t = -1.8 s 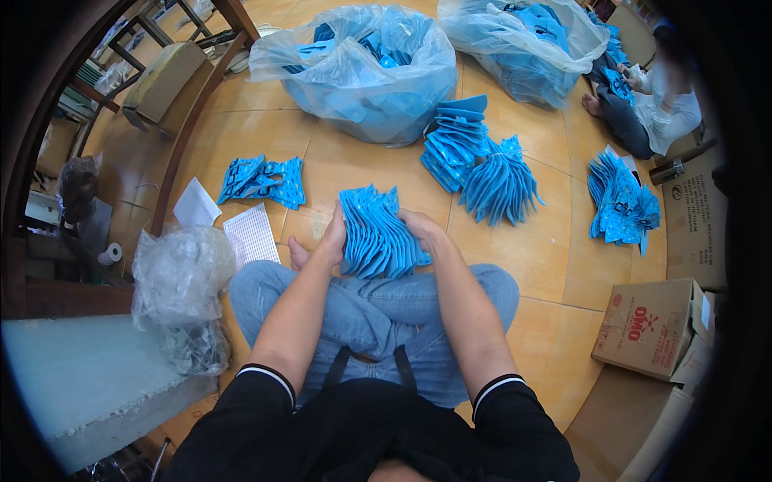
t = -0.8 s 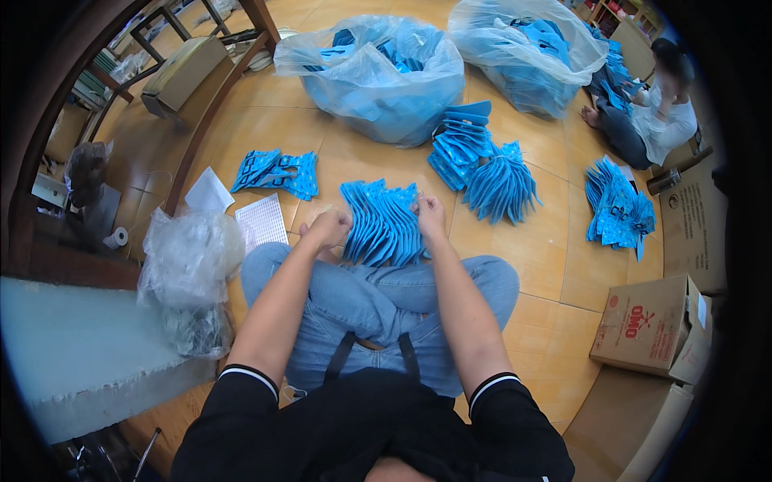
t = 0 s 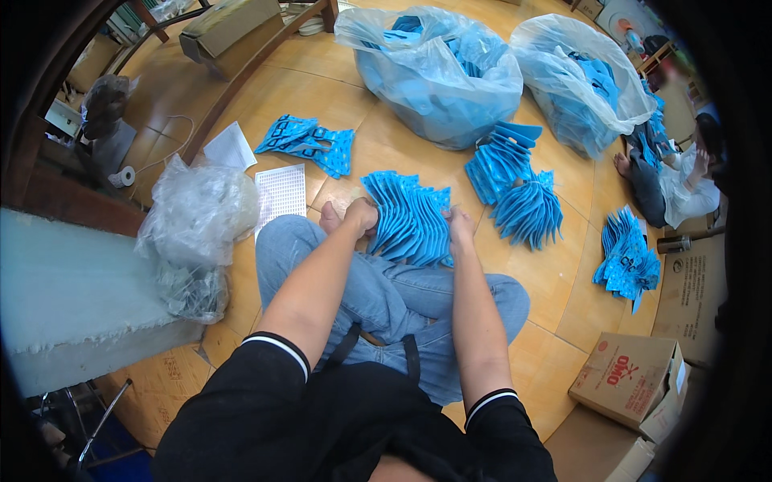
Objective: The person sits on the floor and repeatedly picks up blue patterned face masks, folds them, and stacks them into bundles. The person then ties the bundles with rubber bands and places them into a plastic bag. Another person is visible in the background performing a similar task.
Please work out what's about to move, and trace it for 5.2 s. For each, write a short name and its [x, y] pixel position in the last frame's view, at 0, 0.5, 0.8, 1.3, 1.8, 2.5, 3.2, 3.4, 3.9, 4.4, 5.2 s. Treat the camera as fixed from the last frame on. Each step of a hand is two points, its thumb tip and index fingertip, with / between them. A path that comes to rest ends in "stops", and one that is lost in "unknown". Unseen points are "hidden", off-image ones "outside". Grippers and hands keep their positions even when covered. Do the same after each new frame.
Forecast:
stack of blue fabric pieces: [409, 219] [409, 219] [409, 219] [412, 221] [409, 218] [399, 211] [403, 217] [403, 217] [418, 231] [424, 241] [402, 335]
white plastic tie string: hidden [451, 215] [450, 214] [447, 211] [453, 207] [439, 231] [370, 172] [373, 178] [460, 190] [472, 208] [426, 317]
left hand: [378, 211]/[377, 210] [372, 203]/[373, 208] [383, 198]/[375, 199] [401, 197]/[401, 195] [393, 204]/[394, 197] [416, 203]/[421, 201] [366, 147]/[369, 144] [377, 161]/[384, 165] [404, 201]/[407, 194] [423, 216]/[435, 207] [412, 323]/[417, 284]
right hand: [453, 207]/[444, 208] [475, 208]/[458, 210] [458, 205]/[453, 212] [452, 210]/[452, 208] [441, 212]/[435, 211] [439, 209]/[437, 207] [450, 190]/[441, 195] [440, 191]/[433, 192] [441, 204]/[431, 207] [455, 219]/[442, 215] [426, 332]/[420, 319]

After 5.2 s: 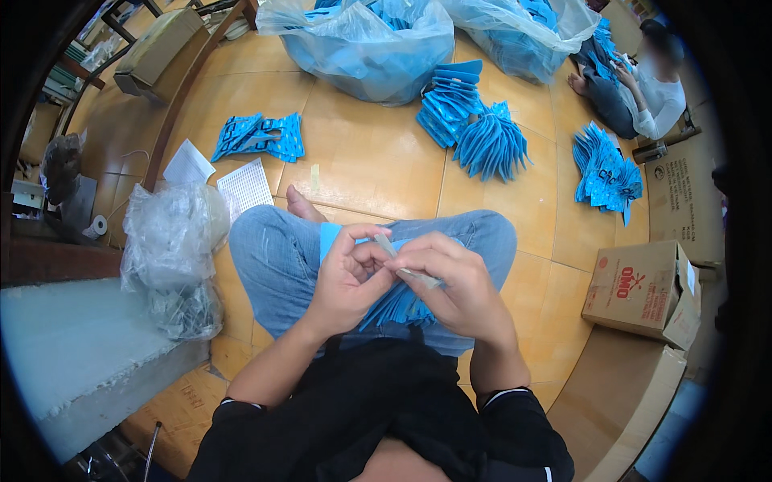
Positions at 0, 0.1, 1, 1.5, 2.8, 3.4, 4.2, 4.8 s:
stack of blue fabric pieces: [388, 289] [389, 292] [391, 279] [389, 278] [386, 270] [391, 261] [414, 268] [419, 259]
white plastic tie string: [404, 261] [402, 267] [351, 286] [352, 250] [370, 301] [354, 276] [397, 264] [395, 248]
left hand: [393, 272]/[386, 232] [390, 264]/[388, 231] [382, 279]/[390, 274] [382, 271]/[393, 265] [391, 283]/[381, 278] [396, 282]/[388, 276] [399, 264]/[395, 267] [391, 249]/[388, 246]
right hand: [407, 276]/[397, 264] [407, 269]/[397, 256] [371, 269]/[358, 262] [396, 255]/[395, 244] [412, 285]/[410, 275] [412, 279]/[408, 267] [456, 291]/[460, 287] [454, 284]/[455, 269]

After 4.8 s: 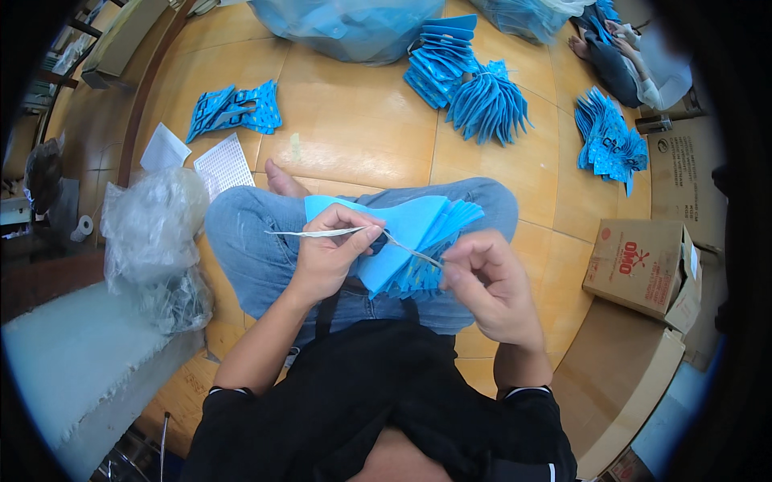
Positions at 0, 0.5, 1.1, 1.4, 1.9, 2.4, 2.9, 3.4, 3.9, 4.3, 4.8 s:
stack of blue fabric pieces: [410, 239] [383, 253] [382, 240] [390, 240] [376, 246] [389, 243] [390, 254] [391, 251] [391, 251] [399, 235] [481, 152]
white plastic tie string: [380, 231] [409, 256] [372, 251] [361, 260] [360, 243] [374, 247] [382, 250] [372, 242] [372, 237] [372, 237] hidden
left hand: [377, 230]/[373, 226] [395, 259]/[397, 249] [382, 262]/[383, 256] [369, 247]/[364, 244] [381, 255]/[376, 249] [387, 250]/[375, 246] [397, 242]/[385, 240] [381, 242]/[371, 243] [375, 235]/[367, 237] [362, 237]/[369, 233] [380, 172]/[384, 149]
right hand: [449, 274]/[450, 257] [418, 235]/[416, 210] [413, 260]/[397, 230] [402, 315]/[388, 302] [414, 245]/[398, 225] [416, 283]/[409, 274] [415, 230]/[408, 219] [421, 244]/[429, 235] [425, 235]/[429, 222] [433, 261]/[457, 215] [512, 197]/[533, 162]

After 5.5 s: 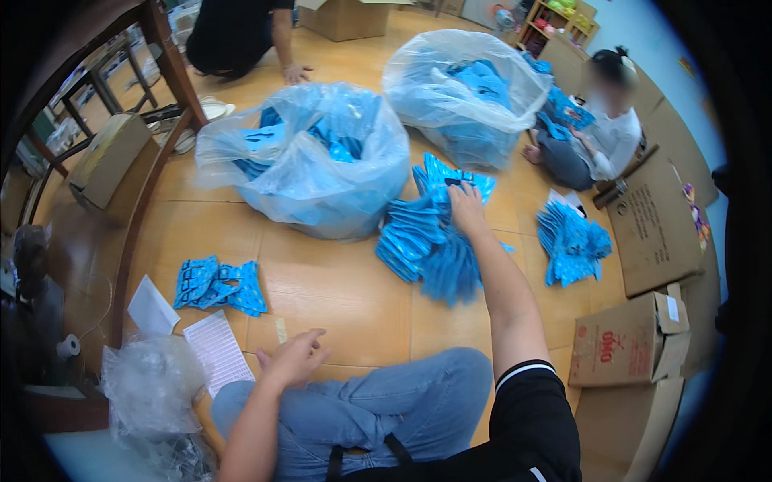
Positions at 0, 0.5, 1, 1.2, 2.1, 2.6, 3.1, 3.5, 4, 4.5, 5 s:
blue patterned fabric bundle with black buckles: hidden hidden hidden hidden [330, 178] [326, 179] [302, 162] [292, 349] [320, 370] [324, 381] [330, 380]
pink plastic ribbon: hidden hidden hidden hidden hidden [316, 186] [355, 186] [351, 373] [391, 391] [394, 398] [401, 400]
left hand: [331, 350]/[323, 331] [337, 351]/[330, 334] [341, 350]/[334, 331] [345, 351]/[339, 329] [347, 349]/[342, 328] [348, 348]/[343, 326] [318, 312]/[335, 303] [288, 383]/[302, 345] [337, 419]/[344, 377] [336, 413]/[347, 382] [356, 416]/[348, 384]
right hand: [455, 198]/[452, 190] [435, 185]/[439, 177] [334, 162]/[336, 154] [325, 194]/[323, 182] [405, 165]/[401, 160] [323, 194]/[338, 169] [357, 200]/[383, 168] [372, 381]/[378, 357] [393, 407]/[391, 395] [414, 396]/[405, 387] [413, 397]/[413, 387]

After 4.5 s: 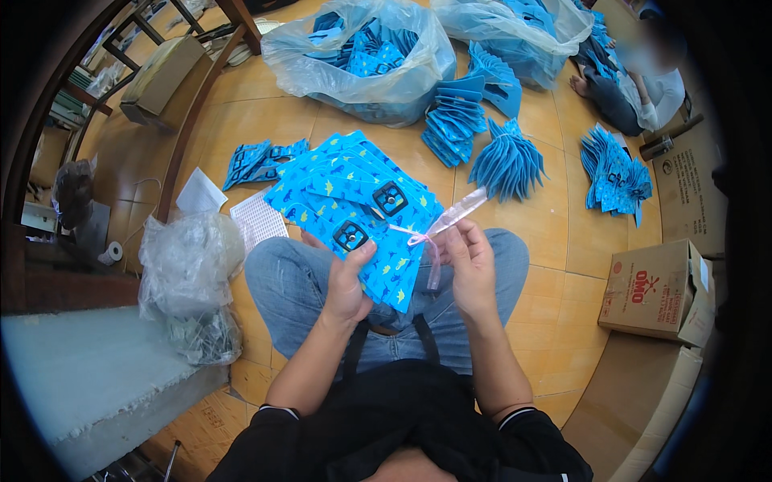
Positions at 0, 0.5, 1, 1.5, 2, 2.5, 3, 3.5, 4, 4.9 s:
blue patterned fabric bundle with black buckles: [362, 214] [367, 216] [396, 216] [388, 205] [381, 200] stops
pink plastic ribbon: [428, 235] [435, 237] [427, 278] [401, 256] [396, 246] [400, 237] [400, 233] [400, 233] [402, 232] [402, 240]
left hand: [369, 241]/[384, 219] [388, 248]/[384, 221] [399, 233]/[389, 209] [379, 198]/[387, 198] [362, 186]/[381, 190] [357, 184]/[380, 187] [353, 180]/[380, 183] [356, 183]/[378, 184] [354, 183]/[377, 184] [364, 188]/[375, 183]
right hand: [448, 232]/[440, 226] [446, 232]/[448, 226] [422, 226]/[449, 193] [406, 206]/[412, 197] [410, 201]/[413, 191] [422, 194]/[415, 191] [415, 196]/[409, 196] [418, 195]/[411, 196] [419, 195]/[412, 195] [412, 197]/[410, 192]

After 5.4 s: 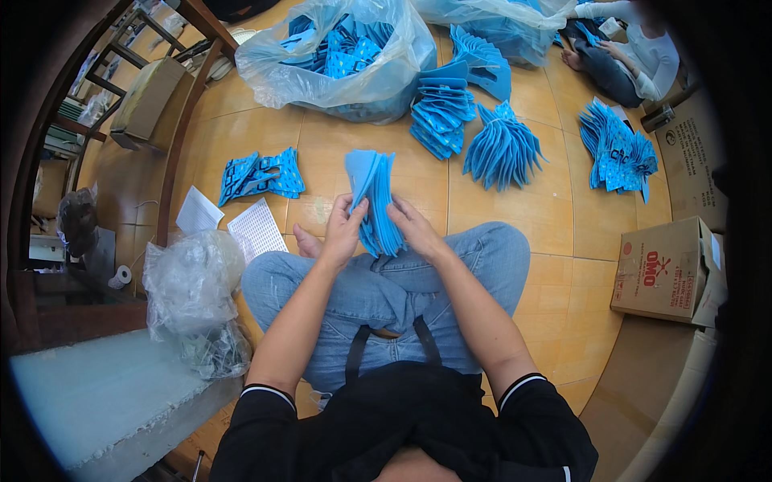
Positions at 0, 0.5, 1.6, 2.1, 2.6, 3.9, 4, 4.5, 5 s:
blue patterned fabric bundle with black buckles: [374, 202] [371, 197] [349, 200] [349, 198] [317, 190] [289, 191] [302, 191] [363, 205] [365, 191]
pink plastic ribbon: [385, 222] [375, 201] [391, 198] [403, 202] [393, 189] [399, 207] [400, 207] hidden hidden
left hand: [364, 201]/[365, 196] [336, 193]/[346, 187] [353, 201]/[347, 191] [354, 200]/[349, 190] [316, 190]/[323, 184] [284, 192]/[291, 179] [298, 195]/[301, 180] [341, 202]/[360, 186] [348, 205]/[365, 182]
right hand: [387, 209]/[388, 198] [397, 207]/[389, 201] [391, 220]/[394, 195] [410, 192]/[402, 196] [448, 178]/[440, 176] [447, 194]/[448, 193] [438, 196]/[450, 188] [388, 207]/[402, 184] [393, 204]/[408, 178]

